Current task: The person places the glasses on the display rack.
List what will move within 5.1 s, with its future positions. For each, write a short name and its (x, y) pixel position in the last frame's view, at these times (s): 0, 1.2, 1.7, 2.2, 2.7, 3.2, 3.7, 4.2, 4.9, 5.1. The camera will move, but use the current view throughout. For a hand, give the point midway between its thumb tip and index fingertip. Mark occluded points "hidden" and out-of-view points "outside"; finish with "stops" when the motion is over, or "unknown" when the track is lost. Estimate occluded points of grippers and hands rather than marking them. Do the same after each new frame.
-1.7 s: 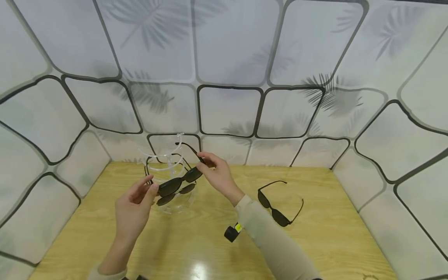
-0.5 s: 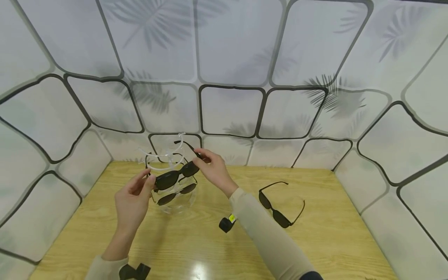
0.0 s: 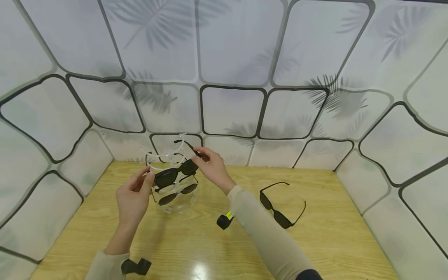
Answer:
left hand: (152, 170) (148, 169) (148, 169) (148, 170) (147, 171) (155, 184) (189, 188) (221, 191) (238, 190) (242, 190)
right hand: (193, 152) (190, 153) (190, 153) (189, 153) (192, 153) (208, 157) (232, 169) (261, 185) (285, 200) (290, 203)

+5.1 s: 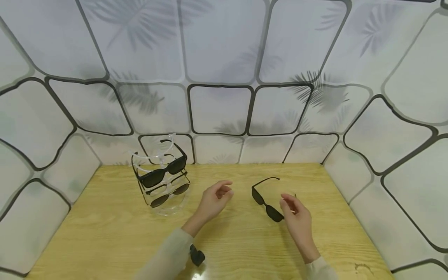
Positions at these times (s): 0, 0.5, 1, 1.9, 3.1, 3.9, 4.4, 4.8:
slim oval black sunglasses: (265, 205) (265, 205) (265, 205) (265, 206) (267, 207) (262, 202) (252, 195) (244, 190)
left hand: (234, 187) (242, 184) (251, 183) (256, 187) (253, 189) (244, 189) (231, 184) (223, 181)
right hand: (281, 197) (292, 206) (293, 214) (286, 211) (289, 209) (285, 195) (274, 186) (268, 179)

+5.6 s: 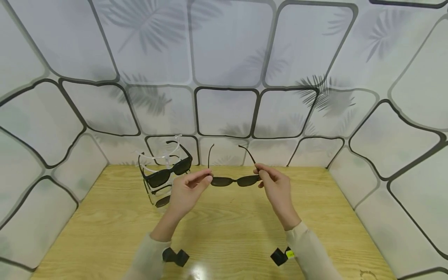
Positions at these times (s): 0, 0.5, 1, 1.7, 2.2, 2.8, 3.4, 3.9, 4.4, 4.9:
slim oval black sunglasses: (234, 180) (225, 174) (217, 171) (203, 166) (191, 163) (180, 160) (173, 158) stops
left hand: (212, 175) (200, 169) (192, 168) (176, 165) (164, 163) (153, 161) (146, 159) stops
right hand: (258, 167) (247, 158) (240, 154) (225, 148) (211, 144) (198, 141) (189, 140) (184, 140) stops

